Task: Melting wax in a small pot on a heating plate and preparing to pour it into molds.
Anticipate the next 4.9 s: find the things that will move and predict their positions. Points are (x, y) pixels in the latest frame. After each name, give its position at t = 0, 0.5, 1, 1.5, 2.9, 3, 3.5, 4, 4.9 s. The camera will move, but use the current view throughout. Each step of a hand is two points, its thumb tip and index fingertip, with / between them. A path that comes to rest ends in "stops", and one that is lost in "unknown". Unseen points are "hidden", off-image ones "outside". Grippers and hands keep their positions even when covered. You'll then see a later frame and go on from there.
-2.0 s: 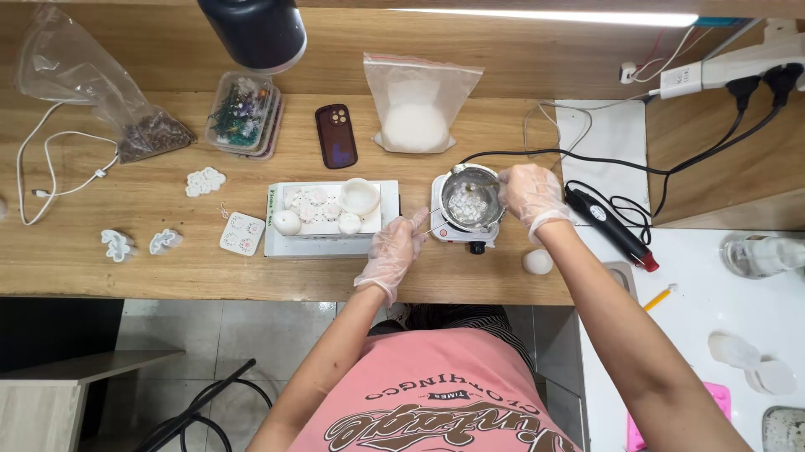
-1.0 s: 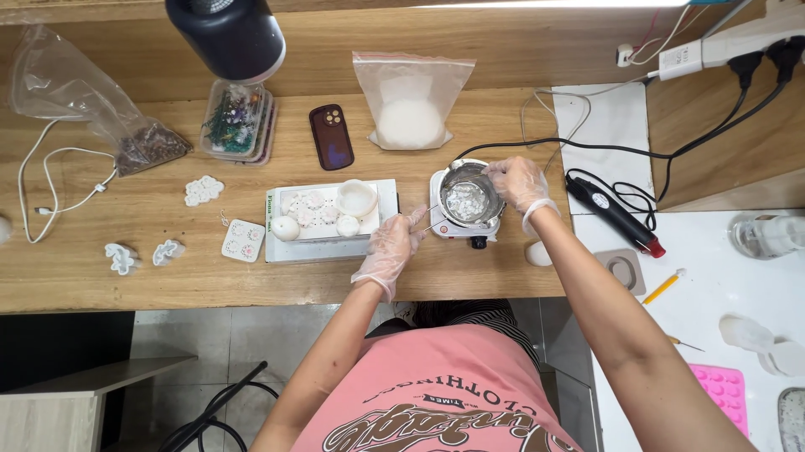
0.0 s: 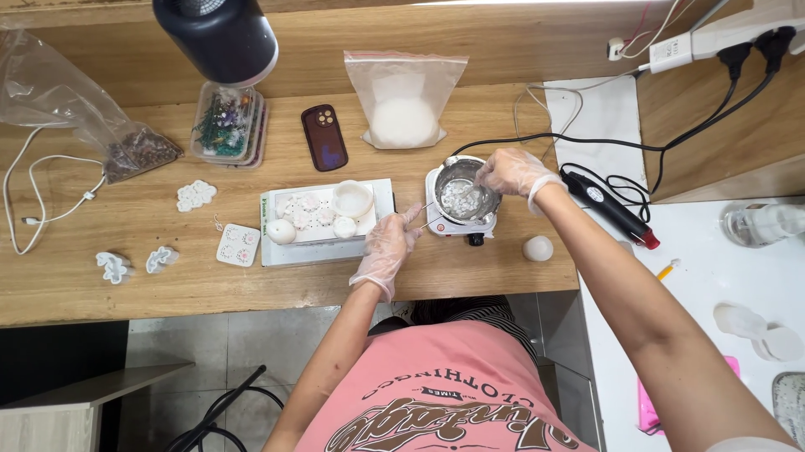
long gold stirring spoon: (470, 190) hidden hidden hidden hidden hidden (480, 205) (479, 209) (482, 214)
right hand: (496, 183)/(478, 183) (476, 163)/(490, 157) (478, 165)/(481, 159) (512, 170)/(516, 174) (508, 179)/(512, 181) (508, 183)/(518, 184) (483, 211)/(488, 220) (493, 209)/(497, 219) (502, 199)/(502, 208)

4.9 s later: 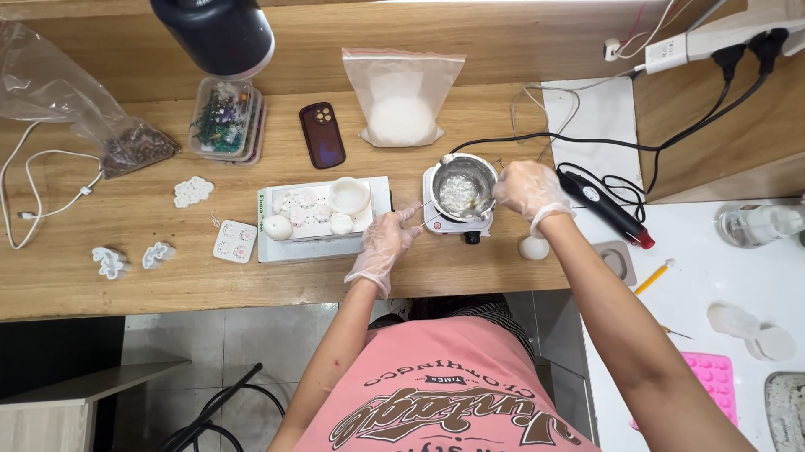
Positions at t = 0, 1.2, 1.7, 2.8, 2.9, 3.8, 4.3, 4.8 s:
small steel melting pot with wire handle: (463, 187) (459, 189) (459, 194) (460, 208) (460, 210) (477, 209) stops
larger white petal mold half: (770, 344) (770, 344) (770, 344) (770, 344) (770, 344) (770, 344) (802, 389) (788, 331)
smaller white petal mold half: (776, 342) (776, 342) (776, 342) (776, 342) (776, 342) (776, 342) (771, 329) (766, 317)
left hand: (421, 230)/(418, 204) (422, 235)/(419, 207) (422, 238)/(417, 210) (435, 256)/(414, 219) (435, 256)/(413, 217) (580, 280)/(606, 252) (642, 296)/(677, 272) (715, 291)/(682, 276)
right hand: (504, 189)/(504, 198) (483, 238)/(489, 232) (492, 241)/(491, 241) (558, 332)/(561, 327) (563, 333)/(564, 327) (718, 412)/(712, 407) (768, 391)/(793, 366) (754, 338)/(784, 304)

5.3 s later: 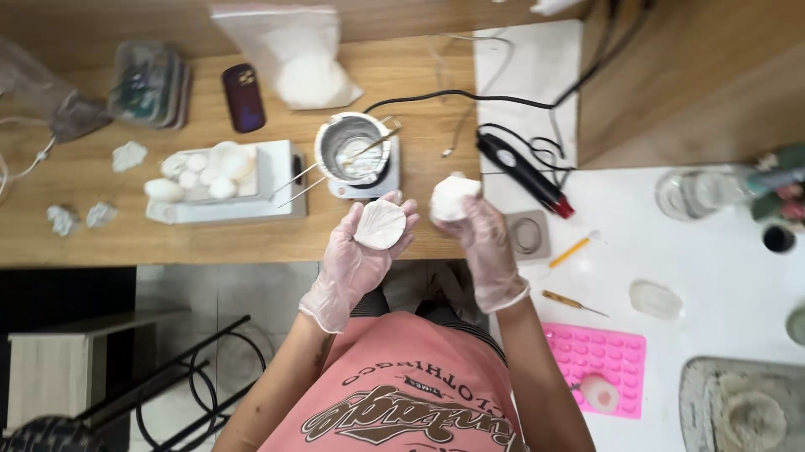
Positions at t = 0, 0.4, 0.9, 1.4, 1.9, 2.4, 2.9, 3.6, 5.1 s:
long gold stirring spoon: (372, 144) (372, 144) (372, 144) (398, 153) (395, 156) (379, 160) (394, 143) (385, 136) (370, 154)
larger white petal mold half: (380, 225) (324, 222) (299, 206) (280, 207) (266, 207) (282, 200) (276, 199) (271, 203) (274, 224)
smaller white petal mold half: (453, 198) (440, 192) (430, 178) stops
left hand: (357, 201)/(395, 194) (292, 203)/(336, 192) (266, 189)/(309, 177) (252, 183)/(290, 178) (242, 181)/(278, 180) (252, 179)/(291, 172) (245, 181)/(283, 171) (237, 188)/(275, 176) (243, 208)/(273, 206)
right hand: (469, 197)/(448, 187) (441, 181)/(438, 180) (421, 151)/(431, 148) (394, 135)/(399, 137) (393, 152)/(392, 149) (375, 147)/(371, 151) (394, 131)/(393, 131) (385, 124)/(383, 125) (372, 135)/(373, 138)

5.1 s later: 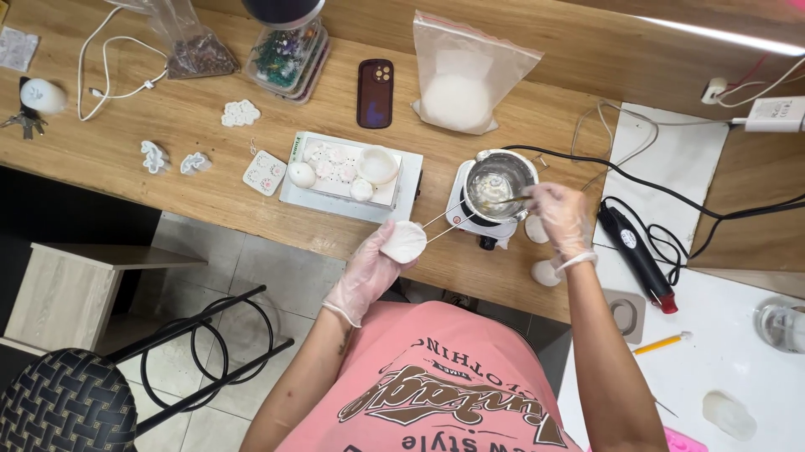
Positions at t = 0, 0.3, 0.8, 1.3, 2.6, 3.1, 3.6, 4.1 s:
small steel melting pot with wire handle: (499, 186) (499, 186) (499, 186) (499, 186) (498, 192) (502, 195) (512, 200) (512, 200)
long gold stirring spoon: (508, 200) (514, 196) (522, 187) (515, 203) (515, 208) (515, 208) (509, 205) (517, 211)
larger white petal mold half: (404, 241) (403, 234) (392, 232) (388, 241) (376, 251) (386, 250) (410, 251) (427, 242)
left hand: (388, 221)/(409, 224) (387, 214)/(405, 213) (375, 215)/(394, 213) (372, 221)/(391, 220) (359, 234)/(380, 232) (369, 231)/(390, 232) (398, 229)/(420, 232) (419, 220)/(436, 223)
right hand: (535, 189)/(528, 190) (530, 190)/(520, 191) (544, 188)/(538, 186) (537, 197)/(553, 175) (425, 211)/(429, 195) (427, 205)/(433, 189) (534, 192)/(560, 182) (540, 209)/(559, 218)

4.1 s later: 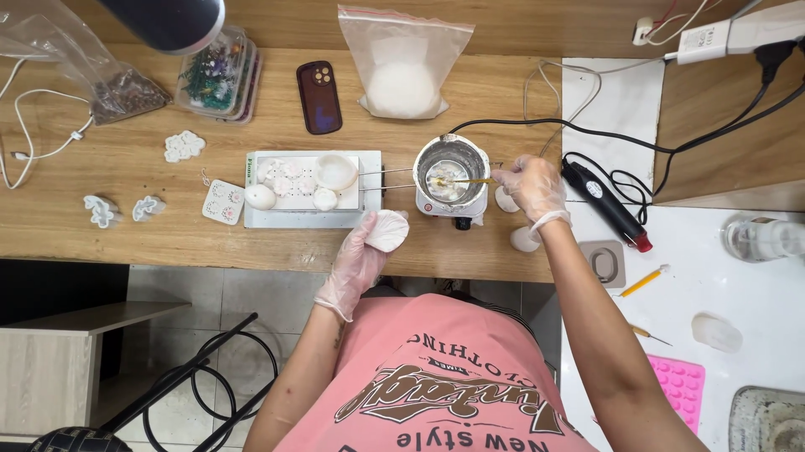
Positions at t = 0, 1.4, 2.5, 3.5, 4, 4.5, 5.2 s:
long gold stirring spoon: (472, 181) (475, 172) (479, 175) (466, 181) (478, 166) (464, 190) (479, 188)
larger white petal mold half: (386, 231) (390, 222) (391, 217) (368, 226) (365, 228) (366, 227) (364, 220)
left hand: (372, 212)/(392, 211) (372, 205)/(388, 201) (372, 201)/(390, 192) (345, 209)/(370, 201) (343, 214)/(367, 205) (342, 211)/(370, 203) (341, 206)/(363, 197)
right hand: (490, 174)/(512, 179) (504, 179)/(499, 181) (503, 178)/(496, 175) (492, 173)/(490, 174) (504, 169)/(499, 172) (491, 182)/(487, 182) (499, 191)/(498, 195)

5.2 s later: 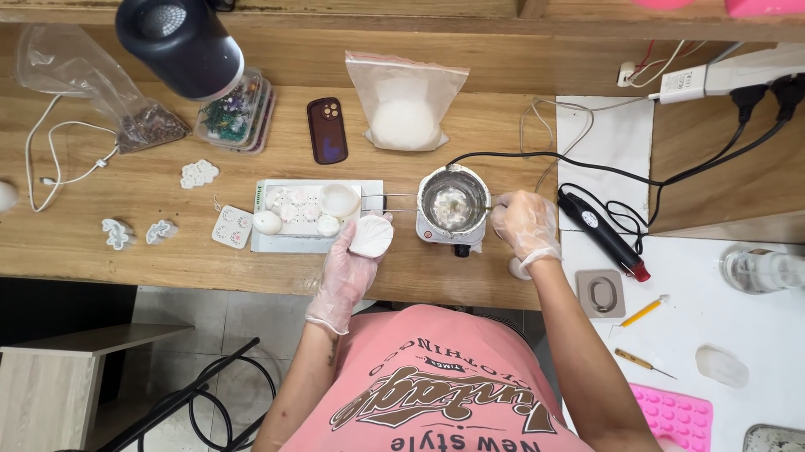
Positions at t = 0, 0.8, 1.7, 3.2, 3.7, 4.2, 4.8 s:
long gold stirring spoon: (482, 208) (478, 226) (483, 216) (482, 180) (482, 180) (482, 180) (456, 220)
larger white petal mold half: (371, 236) (398, 210) (392, 228) (419, 184) (417, 205) (398, 246) (389, 270)
left hand: (349, 221)/(371, 214) (379, 191)/(403, 185) (369, 212)/(392, 203) (410, 163)/(438, 169) (409, 180)/(435, 181) (378, 229)/(407, 223) (369, 253)/(399, 247)
right hand: (501, 214)/(499, 218) (487, 239)/(485, 230) (489, 216)/(486, 221) unknown

